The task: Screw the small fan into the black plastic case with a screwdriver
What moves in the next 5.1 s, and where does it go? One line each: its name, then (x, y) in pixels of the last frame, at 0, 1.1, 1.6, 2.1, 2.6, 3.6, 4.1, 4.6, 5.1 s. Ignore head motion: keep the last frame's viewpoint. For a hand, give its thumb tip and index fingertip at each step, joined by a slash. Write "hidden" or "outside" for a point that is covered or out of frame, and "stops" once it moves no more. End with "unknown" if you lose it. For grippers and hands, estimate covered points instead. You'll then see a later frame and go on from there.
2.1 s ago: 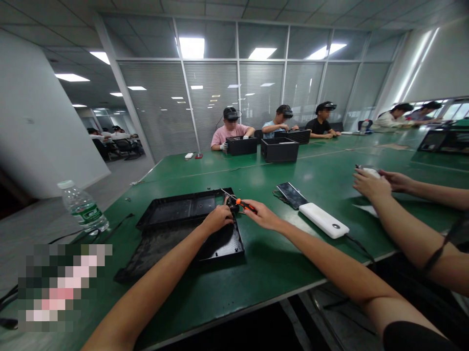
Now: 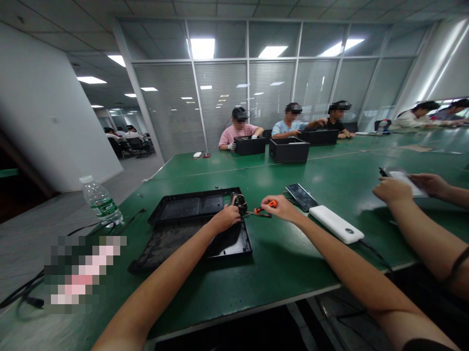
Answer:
orange-handled screwdriver: (259, 210) (250, 204) (248, 204) (246, 205) (242, 205) (252, 227) (250, 264) (256, 198) (266, 245)
black plastic case with coloured wires: (196, 207) (196, 207) (196, 207) (196, 207) (196, 207) (196, 207) (194, 203) (183, 217) (188, 241)
black plastic panel with small gold circuit board: (193, 245) (193, 245) (193, 245) (193, 245) (193, 245) (193, 245) (194, 246) (203, 193) (203, 206)
left hand: (242, 221)/(240, 222) (240, 220)/(240, 221) (240, 220)/(239, 221) (240, 220)/(239, 221) (240, 219)/(240, 221) (221, 224)/(221, 228) (207, 216)/(208, 212) (197, 238)/(196, 236) (197, 270)/(196, 260)
right hand: (262, 207)/(262, 208) (251, 198)/(252, 201) (246, 198)/(249, 200) (245, 199)/(247, 200) (238, 198)/(247, 197) (249, 231)/(246, 226) (248, 263)/(255, 255) (244, 211)/(243, 210) (257, 249)/(253, 234)

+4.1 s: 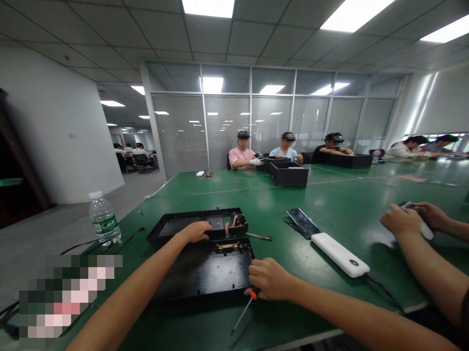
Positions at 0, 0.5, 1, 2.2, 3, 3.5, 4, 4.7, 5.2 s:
orange-handled screwdriver: (252, 297) (259, 223) (268, 275) (253, 291) (253, 291) (252, 230) (253, 227) (257, 234) (256, 235)
black plastic case with coloured wires: (196, 224) (188, 239) (190, 266) (185, 273) (184, 272) (188, 269) stops
black plastic panel with small gold circuit board: (194, 272) (206, 215) (205, 228) stops
left hand: (208, 239)/(209, 235) (199, 262)/(198, 260) (196, 300)/(195, 289) (237, 237)/(235, 241) (235, 244)/(237, 246) (234, 243)/(237, 245) (235, 243)/(237, 244) (237, 241)/(238, 243) (236, 243)/(242, 229)
right hand: (250, 296)/(258, 287) (246, 236)/(245, 234) (260, 279)/(255, 262) (250, 290)/(253, 276) (249, 290)/(250, 278) (258, 240)/(254, 233) (262, 232)/(257, 228) (266, 233)/(264, 231) (264, 236)/(261, 234)

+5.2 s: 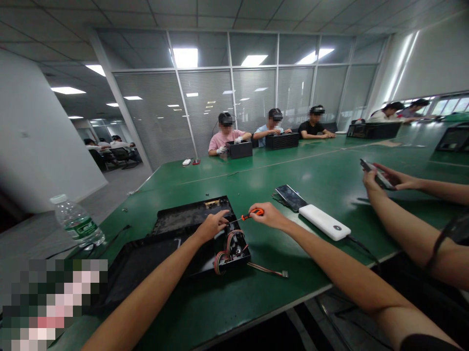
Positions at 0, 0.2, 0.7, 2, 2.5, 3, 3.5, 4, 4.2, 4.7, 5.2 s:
orange-handled screwdriver: (244, 216) (240, 215) (237, 211) (248, 274) (221, 226) (260, 230) (244, 279) (246, 277) (252, 240) (247, 213) (246, 215)
black plastic case with coloured wires: (176, 259) (176, 259) (176, 259) (192, 257) (183, 232) (182, 221) stops
black plastic panel with small gold circuit board: (192, 215) (192, 215) (192, 215) (193, 214) (188, 205) (180, 266) (176, 266) (178, 263) stops
left hand: (226, 227)/(230, 212) (225, 227)/(231, 213) (224, 224)/(229, 223) (199, 227)/(203, 226) (190, 222)/(188, 219) (189, 294)/(193, 288) (207, 239)/(211, 241) (211, 241)/(209, 244) (219, 232)/(220, 233) (229, 231)/(230, 231) (229, 231)/(229, 234)
right hand: (252, 217)/(249, 215) (245, 213)/(245, 213) (242, 209)/(245, 205) (250, 269)/(249, 261) (226, 226)/(226, 225) (255, 230)/(247, 228) (242, 276)/(240, 266) (244, 277)/(239, 267) (246, 243)/(242, 230) (260, 204)/(257, 208) (258, 206)/(255, 209)

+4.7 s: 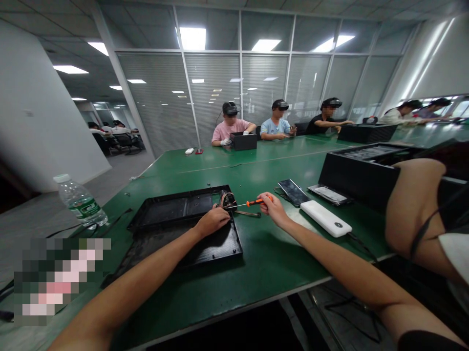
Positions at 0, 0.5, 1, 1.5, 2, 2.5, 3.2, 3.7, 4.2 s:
orange-handled screwdriver: (248, 204) (247, 205) (243, 210) (242, 204) (235, 203) (234, 202) (230, 199) (230, 201) (251, 199)
left hand: (229, 220)/(230, 220) (229, 220)/(228, 223) (229, 221)/(228, 225) (228, 221)/(228, 225) (228, 221)/(228, 225) (228, 221)/(228, 224) (228, 221)/(229, 225) (228, 221)/(229, 224) (201, 245)/(201, 249)
right hand: (262, 196)/(259, 199) (260, 198)/(257, 201) (250, 204)/(249, 206) (244, 196)/(246, 199) (227, 191)/(238, 197) (231, 186)/(239, 196) (225, 191)/(228, 190) (227, 202)/(229, 193) (254, 216)/(251, 206)

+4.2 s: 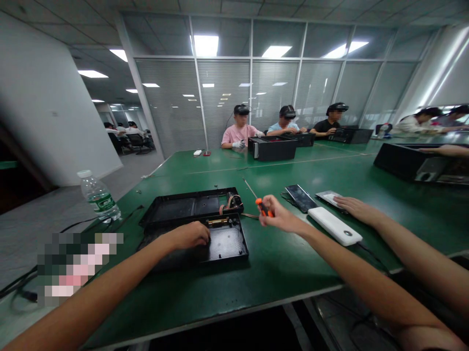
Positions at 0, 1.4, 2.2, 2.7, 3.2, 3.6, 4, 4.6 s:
orange-handled screwdriver: (259, 202) (269, 199) (245, 220) (249, 212) (253, 206) (247, 200) (242, 199) (235, 198)
black plastic case with coloured wires: (192, 207) (182, 239) stops
black plastic panel with small gold circuit board: (189, 245) (201, 204) stops
left hand: (208, 244)/(208, 247) (194, 261)/(192, 260) (200, 222)/(199, 225) (226, 215)/(229, 215) (234, 217)/(236, 218) stops
right hand: (261, 218)/(259, 208) (272, 204)/(272, 202) (255, 217)/(251, 216) (262, 207)/(261, 208) (267, 202)/(265, 203) (254, 196)/(253, 193) (246, 191)/(246, 191) (230, 192)/(233, 188)

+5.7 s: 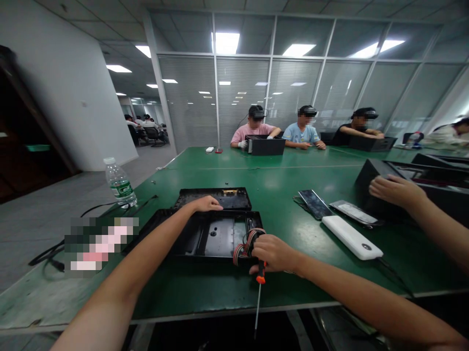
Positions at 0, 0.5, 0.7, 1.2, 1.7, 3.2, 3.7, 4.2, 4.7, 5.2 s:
orange-handled screwdriver: (261, 281) (258, 248) (246, 222) (277, 233) (259, 268) (261, 266) (260, 272) (258, 263) (258, 266) (258, 272)
black plastic case with coloured wires: (202, 236) (205, 225) (208, 215) (212, 199) stops
black plastic panel with small gold circuit board: (213, 199) (216, 191) (216, 192) (205, 241) (202, 235) (201, 236) (202, 236) (207, 216) (210, 220) (207, 232)
left hand: (221, 210)/(219, 211) (216, 204)/(218, 202) (216, 212)/(219, 209) (209, 267)/(215, 264) (224, 220)/(230, 219) (224, 256)/(230, 257) (221, 260)/(229, 245) (198, 251)/(205, 234) (193, 243)/(201, 236) (203, 238)/(208, 242)
right hand: (254, 273)/(256, 260) (250, 243)/(255, 240) (245, 219)/(246, 216) (270, 232)/(265, 228) (255, 258)/(253, 250) (255, 258)/(254, 249) (256, 258)/(259, 250) (261, 248)/(262, 246) (259, 252)/(263, 249) (257, 262)/(259, 254)

